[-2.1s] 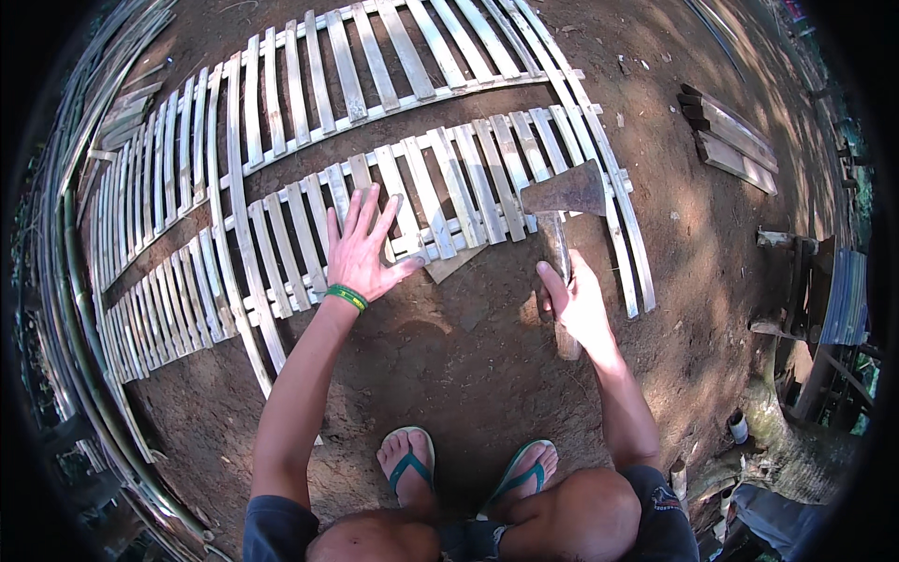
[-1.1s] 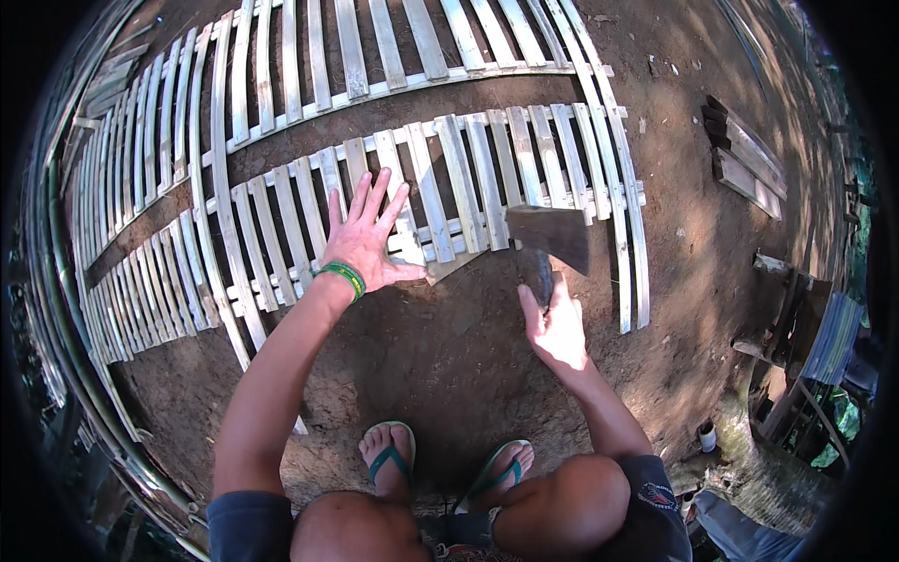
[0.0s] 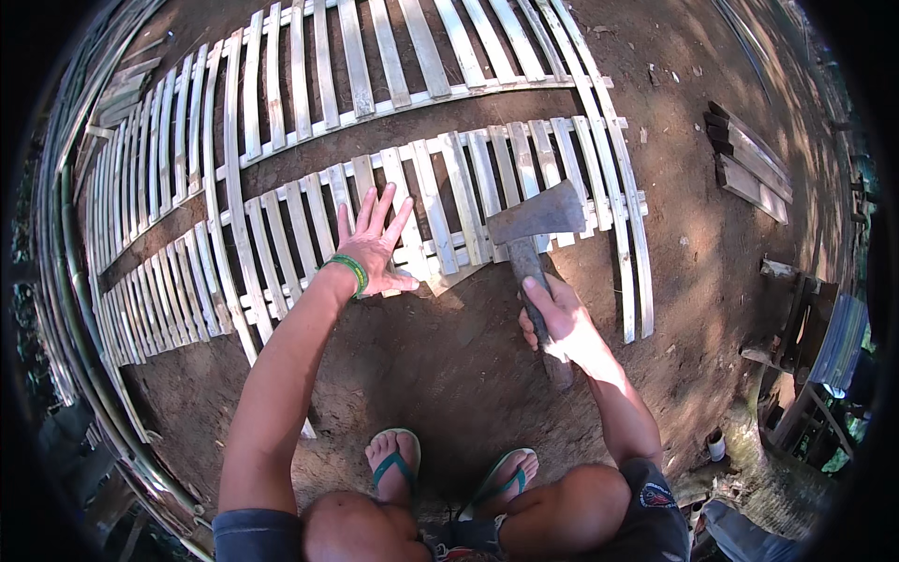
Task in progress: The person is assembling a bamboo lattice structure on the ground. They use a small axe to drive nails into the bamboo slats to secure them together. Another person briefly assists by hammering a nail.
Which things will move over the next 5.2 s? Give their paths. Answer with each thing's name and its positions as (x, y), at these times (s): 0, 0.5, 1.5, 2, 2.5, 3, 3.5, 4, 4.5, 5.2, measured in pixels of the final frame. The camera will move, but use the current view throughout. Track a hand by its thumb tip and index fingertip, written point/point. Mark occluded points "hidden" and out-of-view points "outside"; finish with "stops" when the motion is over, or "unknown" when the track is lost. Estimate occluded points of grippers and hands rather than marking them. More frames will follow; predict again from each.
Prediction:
small axe: (530, 264) (585, 237) (551, 236) (606, 244) (598, 235) (598, 233) (566, 246) (586, 277) (594, 249) (554, 251)
right hand: (530, 275)/(524, 298) (565, 245)/(555, 264) (529, 264)/(543, 250) (607, 236)/(589, 256) (593, 235)/(581, 257) (584, 245)/(573, 258) (552, 267)/(561, 272) (572, 295)/(573, 304) (572, 268)/(570, 281) (551, 257)/(552, 279)

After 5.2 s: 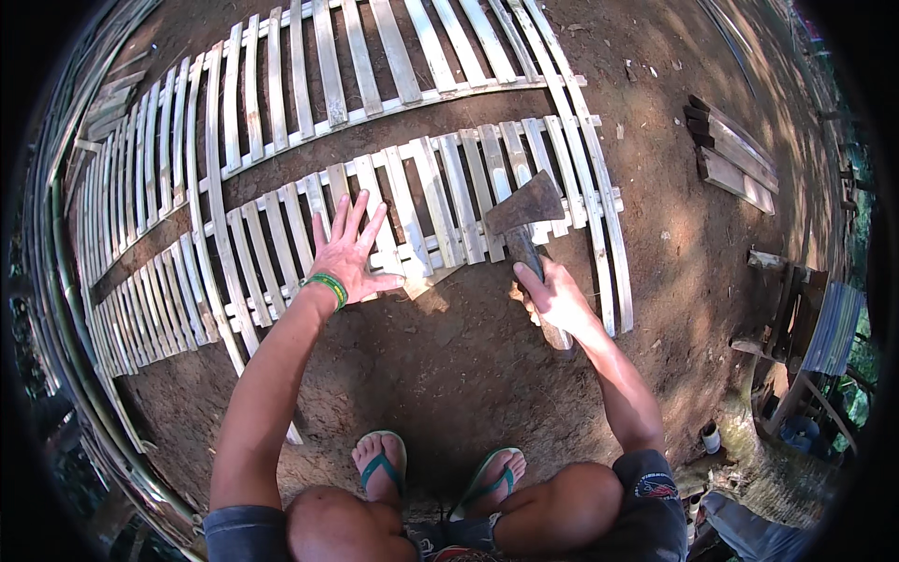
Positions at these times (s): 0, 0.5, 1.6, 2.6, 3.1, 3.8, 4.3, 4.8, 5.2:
small axe: (527, 250) (519, 250) (519, 283) (538, 269) (563, 230) (573, 232) (531, 253) (568, 225) (574, 274)
right hand: (523, 256)/(526, 278) (517, 267)/(524, 287) (516, 301)/(529, 307) (531, 281)/(536, 302) (545, 249)/(547, 268) (551, 242)/(550, 268) (530, 262)/(541, 279) (545, 245)/(550, 251) (552, 296)/(561, 302)

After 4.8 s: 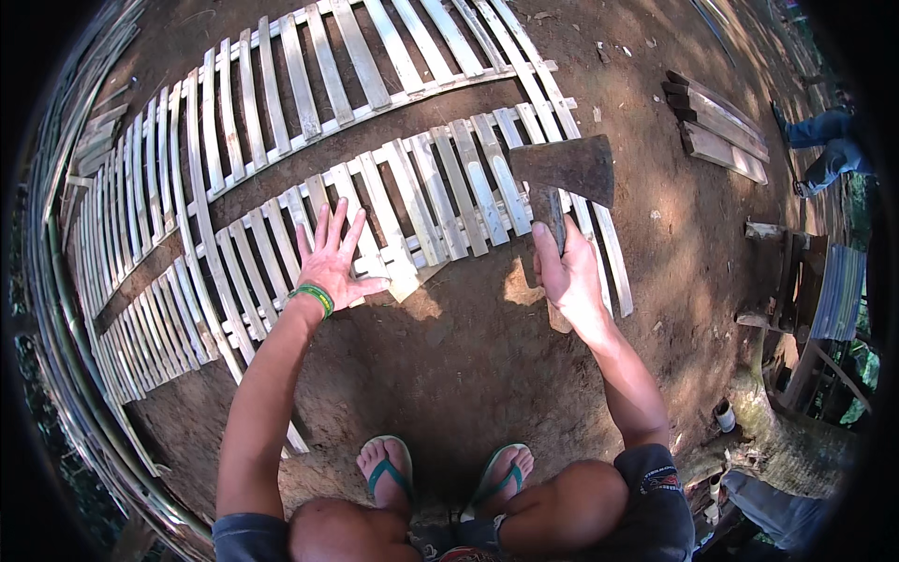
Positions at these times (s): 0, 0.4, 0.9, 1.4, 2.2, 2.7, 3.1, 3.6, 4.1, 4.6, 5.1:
small axe: (551, 211) (566, 262) (572, 346) (572, 346) (572, 346) (572, 346) (572, 346) (590, 339) (602, 392) (614, 264) (606, 263)
bamboo lattice panel: (279, 178) (279, 178) (279, 178) (258, 191) (284, 169) (279, 170) (280, 163) (291, 159) (295, 175) stops
flat wooden plank: (416, 281) (416, 281) (416, 281) (416, 281) (476, 265) (454, 256) (454, 256) (454, 256) (454, 256) hidden hidden
right hand: (533, 235)/(540, 240) (547, 287)/(558, 292) (574, 319)/(600, 301) (526, 283)/(538, 264) (397, 295)/(396, 264) (493, 322)/(498, 301) (548, 365)/(572, 336) (551, 350)/(577, 333) (574, 372)/(563, 359) (586, 289)/(576, 302) (567, 291)/(565, 298)

